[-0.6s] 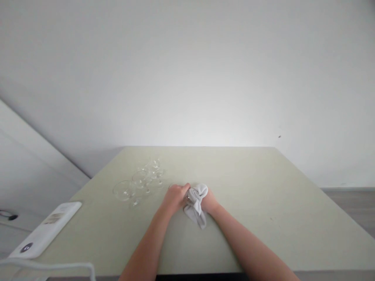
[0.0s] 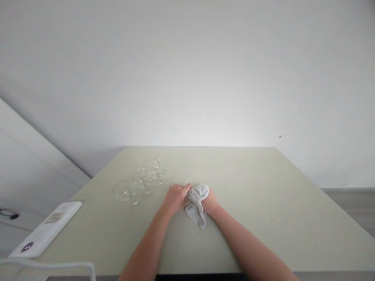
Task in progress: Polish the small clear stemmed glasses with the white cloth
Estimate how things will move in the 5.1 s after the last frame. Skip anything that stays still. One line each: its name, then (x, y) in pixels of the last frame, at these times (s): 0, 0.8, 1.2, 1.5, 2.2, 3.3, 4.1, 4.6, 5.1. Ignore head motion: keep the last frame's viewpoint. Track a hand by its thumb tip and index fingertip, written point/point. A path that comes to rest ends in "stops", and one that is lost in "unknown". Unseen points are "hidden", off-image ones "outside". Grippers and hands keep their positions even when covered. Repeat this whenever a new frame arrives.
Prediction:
white cloth: (197, 203) (198, 201) (198, 200) (197, 186) (205, 185) (192, 199) (193, 207) (193, 200) (193, 207)
small clear stemmed glass: (190, 195) (190, 194) (190, 193) (185, 184) stops
left hand: (185, 196)/(189, 192) (188, 196)/(189, 193) (188, 194)/(188, 191) (186, 187)/(184, 180) (192, 186)/(186, 179) (186, 180)/(185, 173) (184, 180)/(186, 175) (187, 178)/(185, 177) (184, 179)/(185, 175)

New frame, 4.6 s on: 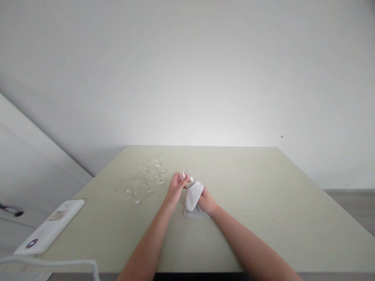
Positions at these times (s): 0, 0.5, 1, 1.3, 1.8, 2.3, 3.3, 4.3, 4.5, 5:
white cloth: (194, 199) (194, 206) (195, 208) (195, 207) (195, 205) (195, 206) (197, 210) (194, 202) stops
left hand: (188, 177)/(186, 177) (185, 178)/(187, 175) (184, 177)/(189, 175) (184, 177)/(187, 172) (190, 178)/(190, 173) (191, 178)/(191, 174) (185, 177)/(190, 173) (190, 180)/(183, 166) stops
right hand: (189, 193)/(185, 187) (189, 197)/(189, 198) (189, 197)/(189, 196) (188, 199)/(188, 199) (189, 196)/(185, 191) (189, 197)/(184, 190) (191, 193)/(189, 195) (193, 187)/(190, 186) stops

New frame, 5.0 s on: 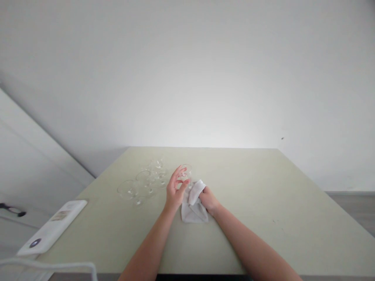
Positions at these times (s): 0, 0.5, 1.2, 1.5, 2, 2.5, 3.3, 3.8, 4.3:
white cloth: (195, 203) (193, 233) stops
small clear stemmed glass: (185, 176) (186, 176) (202, 175) (211, 173) stops
small clear stemmed glass: (162, 176) (162, 176) (162, 176) (162, 176) (162, 176) (163, 176) (165, 174) (169, 172) (175, 174)
left hand: (188, 180)/(181, 167) (188, 178)/(181, 168) (203, 196)/(202, 190) (210, 201)/(211, 184) (211, 198)/(212, 184) (185, 176)/(183, 169) (176, 173)/(174, 167) (179, 173)/(174, 166) (182, 174)/(177, 165)
right hand: (192, 192)/(189, 188) (186, 227)/(180, 223) stops

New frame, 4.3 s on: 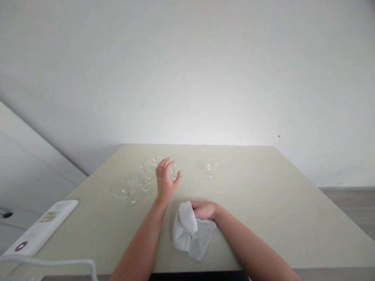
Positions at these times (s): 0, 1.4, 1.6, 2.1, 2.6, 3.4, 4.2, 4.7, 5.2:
white cloth: (191, 231) (193, 196) (193, 191) (196, 197) (197, 196) (200, 200) (197, 197) (191, 193) (197, 198)
small clear stemmed glass: (172, 172) (190, 184) (190, 183) (193, 181) (194, 182) (195, 183) (192, 183) stops
left hand: (179, 172)/(174, 163) (186, 183)/(187, 181) (188, 181)/(189, 180) (190, 181)/(190, 182) (192, 183)/(191, 183) (191, 181)/(194, 177) (189, 179)/(190, 178) (187, 180)/(189, 177) (188, 179)/(189, 180)
right hand: (184, 225)/(178, 222) (190, 195)/(190, 185) (191, 194)/(191, 183) (195, 184)/(194, 179) (197, 183)/(197, 179) (197, 180)/(194, 181) (194, 189)/(194, 185) (192, 193)/(190, 182) (193, 189)/(195, 186)

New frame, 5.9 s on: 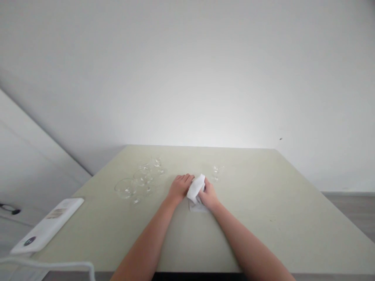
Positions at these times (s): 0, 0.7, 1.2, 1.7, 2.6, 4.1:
white cloth: (196, 192) (195, 193) (193, 194) (192, 187) (196, 182) (197, 191)

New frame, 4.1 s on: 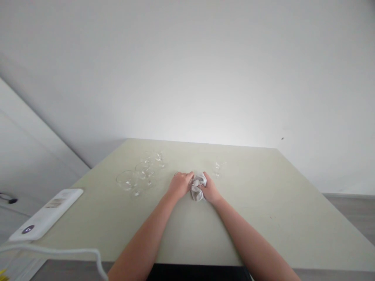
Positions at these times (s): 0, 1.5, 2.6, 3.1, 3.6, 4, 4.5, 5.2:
white cloth: (198, 187) (197, 188) (193, 193) (193, 194) (192, 198) stops
small clear stemmed glass: (196, 182) (202, 170) (195, 174) stops
left hand: (191, 182)/(192, 180) (189, 171)/(187, 172) (195, 176)/(194, 167) (194, 175)/(196, 169) (197, 177)/(198, 171) stops
right hand: (197, 184)/(199, 181) (198, 184)/(195, 186) (193, 190)/(191, 193) (193, 191)/(192, 195) (193, 194)/(194, 198) stops

